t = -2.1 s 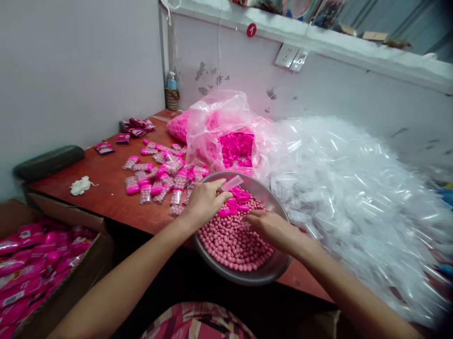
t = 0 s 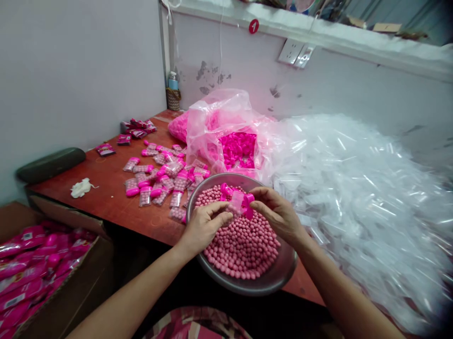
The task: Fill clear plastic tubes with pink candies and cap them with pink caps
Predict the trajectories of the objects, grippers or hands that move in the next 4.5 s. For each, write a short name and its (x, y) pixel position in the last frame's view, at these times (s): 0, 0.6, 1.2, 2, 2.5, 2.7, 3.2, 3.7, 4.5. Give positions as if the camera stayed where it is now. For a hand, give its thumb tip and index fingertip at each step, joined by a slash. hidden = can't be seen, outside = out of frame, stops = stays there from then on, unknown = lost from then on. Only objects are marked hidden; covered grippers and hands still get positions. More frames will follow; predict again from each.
clear plastic tube: (229, 211) (230, 223) (233, 220) (208, 169) (186, 191) (186, 191) (186, 191) (186, 191) hidden
clear plastic tube: (237, 200) (237, 200) (237, 200) (237, 200) (236, 199) (232, 202) (231, 206) (231, 211) (231, 210)
pink cap: (247, 204) (238, 223) (245, 219) (217, 171) hidden hidden hidden hidden hidden
left hand: (231, 213)/(236, 209) (233, 224)/(241, 219) (236, 222)/(243, 214) (212, 178)/(211, 165) (222, 204)/(227, 197) (228, 209)/(233, 199) (219, 203)/(224, 197) (228, 211)/(230, 202) (231, 210)/(232, 207)
right hand: (250, 203)/(248, 196) (242, 228)/(238, 226) (261, 210)/(243, 211) (253, 194)/(246, 192) (238, 202)/(239, 197) (237, 207)/(235, 204) (235, 225)/(232, 229) (233, 217)/(235, 211) (243, 205)/(239, 206)

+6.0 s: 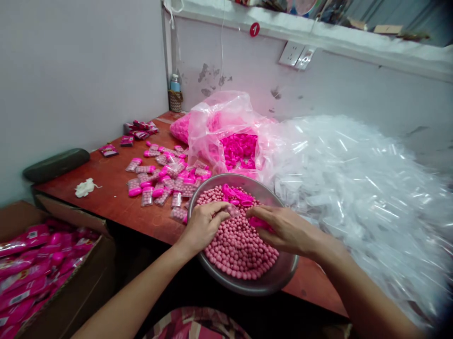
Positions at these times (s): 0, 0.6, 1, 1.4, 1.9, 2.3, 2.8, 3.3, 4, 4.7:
clear plastic tube: (231, 211) (236, 218) (232, 208) (230, 215) (228, 224) (221, 210) (229, 218) (220, 203) hidden hidden
pink cap: (258, 222) (254, 229) (241, 206) (237, 214) (238, 225) (232, 205) (239, 218) (231, 201) hidden hidden
left hand: (230, 213)/(238, 208) (231, 217)/(240, 212) (231, 212)/(236, 204) (228, 216)/(237, 211) (230, 224)/(240, 219) (225, 207)/(229, 201) (232, 216)/(240, 215) (220, 197)/(224, 191) (223, 201)/(222, 195) (258, 219)/(251, 221)
right hand: (260, 225)/(246, 217) (255, 230)/(247, 228) (247, 211)/(243, 197) (240, 220)/(235, 212) (242, 228)/(234, 225) (244, 216)/(241, 196) (243, 219)/(228, 215) (242, 210)/(229, 205) (310, 223)/(299, 212) (256, 232)/(250, 206)

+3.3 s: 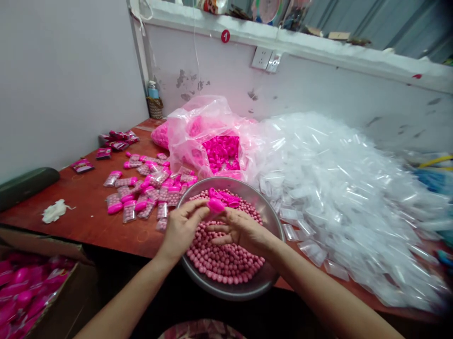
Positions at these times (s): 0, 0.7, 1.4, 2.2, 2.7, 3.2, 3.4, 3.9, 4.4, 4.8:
clear plastic tube: hidden hidden (248, 224) (244, 224) (233, 222) (222, 220) (226, 223) (230, 236) (220, 220) (219, 220)
clear plastic tube: hidden hidden hidden (206, 200) (225, 208) stops
pink cap: hidden hidden hidden hidden hidden hidden hidden hidden (232, 195) (229, 216)
left hand: (205, 203)/(208, 196) (209, 207)/(208, 200) (243, 221)/(237, 223) (203, 198)/(203, 203) (202, 204)/(206, 197) (220, 222)/(225, 221) (222, 225)/(231, 220) (229, 238)/(235, 243) (221, 220)/(225, 215) (221, 220)/(226, 215)
right hand: (227, 214)/(214, 210) (296, 216)/(286, 207) (243, 234)/(235, 209) (246, 225)/(245, 227) (215, 238)/(216, 240) (223, 231)/(224, 222) (231, 228)/(224, 216) (235, 247)/(236, 248) (238, 202)/(235, 203) (231, 221)/(231, 214)

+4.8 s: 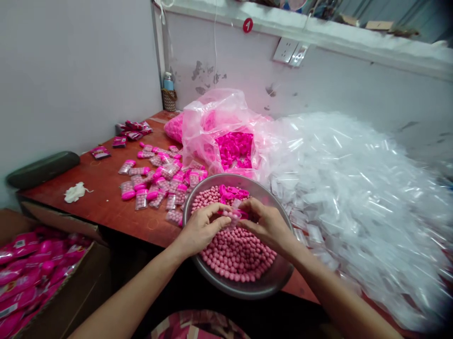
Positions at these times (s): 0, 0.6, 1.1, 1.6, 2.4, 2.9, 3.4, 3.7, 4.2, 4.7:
clear plastic tube: (229, 218) (233, 214) (227, 229) (224, 219) (218, 202) hidden hidden hidden hidden hidden
clear plastic tube: (237, 206) (237, 206) (237, 206) (237, 206) (236, 207) (235, 207) (236, 210) (237, 211) (238, 214) (242, 227)
pink cap: (239, 215) (245, 212) (235, 228) (235, 215) (228, 199) hidden hidden hidden hidden hidden
left hand: (232, 218)/(236, 213) (231, 221)/(238, 217) (231, 230)/(240, 225) (228, 217)/(235, 210) (219, 198)/(223, 189) (217, 204)/(221, 194) (219, 207)/(225, 202) (213, 202)/(219, 195) (238, 221)/(243, 212) (239, 229)/(243, 221)
right hand: (241, 219)/(241, 213) (245, 216)/(239, 205) (237, 233)/(231, 227) (257, 218)/(248, 208) (248, 202)/(235, 199) (236, 209)/(241, 209) (248, 209)/(241, 208) (218, 227)/(215, 230) (241, 222)/(239, 209) (248, 231)/(246, 227)

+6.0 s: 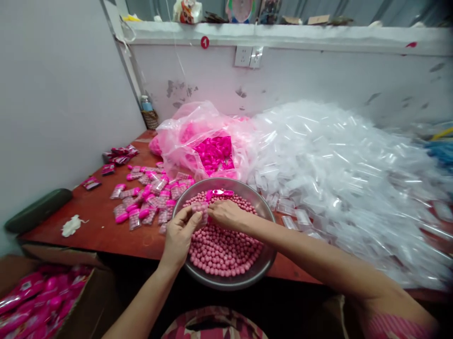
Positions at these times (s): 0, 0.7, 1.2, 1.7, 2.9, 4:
clear plastic tube: (200, 214) (206, 217) (206, 226) (205, 226) (205, 222) (208, 226)
pink cap: (218, 216) (221, 225) (220, 222) (219, 221) (218, 218) (222, 221)
left hand: (201, 213)/(201, 207) (208, 220)/(214, 216) (208, 225)/(215, 218) (206, 224)/(213, 215) (206, 221)/(210, 213) (209, 225)/(216, 217)
right hand: (212, 216)/(210, 218) (219, 217)/(221, 215) (219, 226)/(214, 223) (221, 229)/(214, 216) (228, 215)/(223, 209) (215, 212)/(206, 223)

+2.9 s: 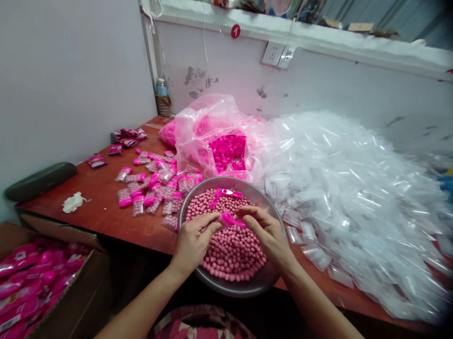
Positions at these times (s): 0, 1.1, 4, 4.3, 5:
clear plastic tube: hidden hidden (316, 255) (295, 242) (247, 213)
left hand: (220, 221)/(225, 213) (223, 226)/(232, 219) unknown
right hand: (245, 219)/(240, 212) (231, 214)/(219, 223) (320, 246)/(311, 241) (300, 235)/(286, 227) (256, 213)/(249, 212)

